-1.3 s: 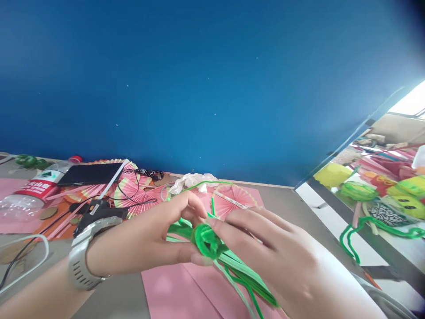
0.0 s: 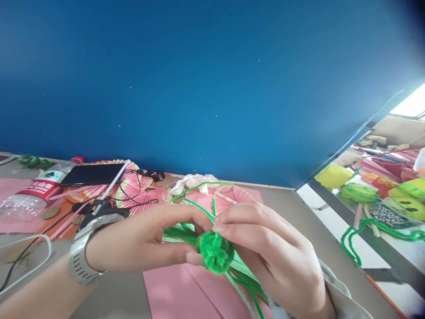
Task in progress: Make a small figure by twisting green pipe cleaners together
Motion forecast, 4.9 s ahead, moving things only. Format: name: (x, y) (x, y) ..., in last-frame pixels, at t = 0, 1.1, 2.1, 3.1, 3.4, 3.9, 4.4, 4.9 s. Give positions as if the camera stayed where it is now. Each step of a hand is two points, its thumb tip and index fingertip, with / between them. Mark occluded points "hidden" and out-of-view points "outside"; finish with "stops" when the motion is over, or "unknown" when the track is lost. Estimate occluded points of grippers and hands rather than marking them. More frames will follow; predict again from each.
coiled green pipe cleaner figure: (216, 252) (214, 233) (204, 221) (203, 226) (202, 224) (192, 226) (206, 257) (204, 246)
left hand: (201, 256)/(218, 240) (211, 237)/(216, 234) (191, 210)/(216, 193) (185, 226)/(200, 203) (189, 226)/(205, 206) (187, 211)/(206, 225) (203, 252)/(228, 255) (192, 246)/(219, 232)
right hand: (231, 232)/(217, 237) (228, 222)/(223, 229) (229, 238)/(215, 249) (224, 215)/(223, 229) (230, 227)/(225, 228) (220, 254)/(200, 262) (209, 272)/(200, 293) (206, 254)/(222, 288)

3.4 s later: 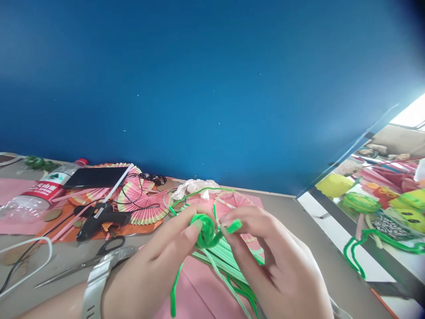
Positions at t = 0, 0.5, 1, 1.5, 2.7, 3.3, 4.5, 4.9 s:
coiled green pipe cleaner figure: (205, 230) (196, 232) (210, 264) (208, 253) (195, 249) (203, 246) (214, 244) (217, 247)
left hand: (192, 232)/(208, 213) (193, 218)/(210, 232) (208, 258)/(232, 262) (197, 253)/(223, 240) (179, 242)/(203, 237) (192, 227)/(212, 234) unknown
right hand: (233, 234)/(229, 236) (224, 261)/(204, 268) (213, 280)/(203, 301) (210, 261)/(225, 296) (206, 250)/(204, 265) (215, 236)/(219, 252) (225, 209)/(228, 225) (226, 212)/(229, 227)

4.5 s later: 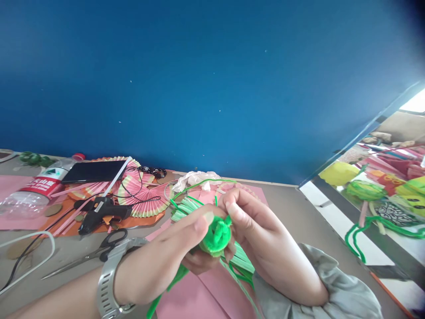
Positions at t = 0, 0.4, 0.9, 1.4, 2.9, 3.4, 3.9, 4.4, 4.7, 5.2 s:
coiled green pipe cleaner figure: (216, 236) (220, 239) (222, 250) (214, 243) (206, 270) (216, 236) (211, 232) (223, 272) (214, 256) (210, 256)
right hand: (227, 199)/(231, 216) (229, 202)/(233, 218) (231, 193)/(235, 212) (224, 205)/(230, 215) (219, 252)/(194, 261) (213, 255)/(217, 225) (214, 248)/(209, 228) (231, 255)/(233, 256) (219, 246)/(214, 234) (229, 246)/(212, 246)

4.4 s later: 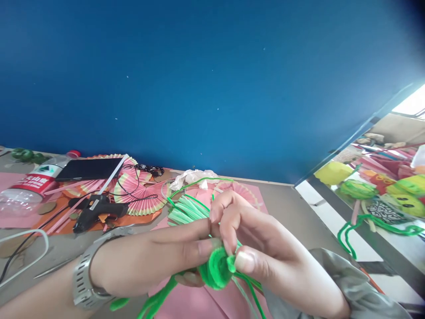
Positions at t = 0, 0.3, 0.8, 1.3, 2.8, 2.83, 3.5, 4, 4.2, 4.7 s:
coiled green pipe cleaner figure: (217, 269) (209, 253) (205, 253) (203, 254) (212, 260) (212, 260) (208, 276) (211, 289) (210, 273) (211, 284)
left hand: (222, 237)/(232, 251) (217, 228)/(210, 257) (211, 226)/(208, 259) (205, 225)/(201, 256) (214, 239)/(214, 268) (214, 243)/(214, 268) (203, 277)/(201, 277) (208, 282)/(212, 299) (226, 296)/(208, 296) outside/(197, 307)
right hand: (226, 251)/(228, 253) (215, 243)/(209, 231) (224, 243)/(208, 243) (228, 241)/(208, 250) (239, 233)/(221, 233) (239, 233)/(223, 235) (228, 251)/(212, 262) (242, 250)/(221, 288) (236, 253)/(223, 276) (222, 265)/(218, 287)

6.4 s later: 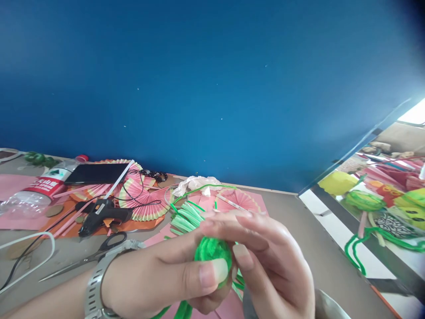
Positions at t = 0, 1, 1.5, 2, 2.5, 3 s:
coiled green pipe cleaner figure: (213, 255) (211, 235) (208, 234) (220, 212) (212, 204) (212, 203)
left hand: (222, 266)/(243, 283) (207, 218)/(216, 248) (204, 205)/(217, 260) (219, 224)/(227, 244) (212, 214)/(218, 207) (211, 211)/(213, 221)
right hand: (241, 246)/(237, 218) (203, 253)/(206, 217) (216, 236)/(203, 221) (227, 211)/(220, 192) (214, 209)/(211, 193) (215, 207)/(210, 192)

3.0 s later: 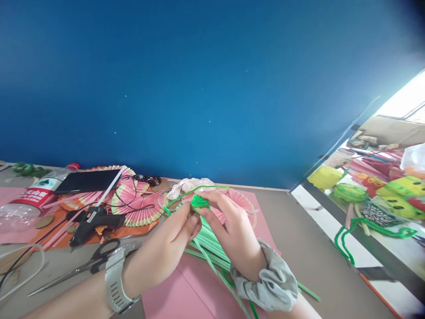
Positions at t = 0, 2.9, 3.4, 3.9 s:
coiled green pipe cleaner figure: (199, 204) (135, 261) (139, 263) (134, 266)
left hand: (199, 212)/(201, 222) (141, 250)/(150, 240) (141, 255)/(150, 246) (128, 246)/(154, 258)

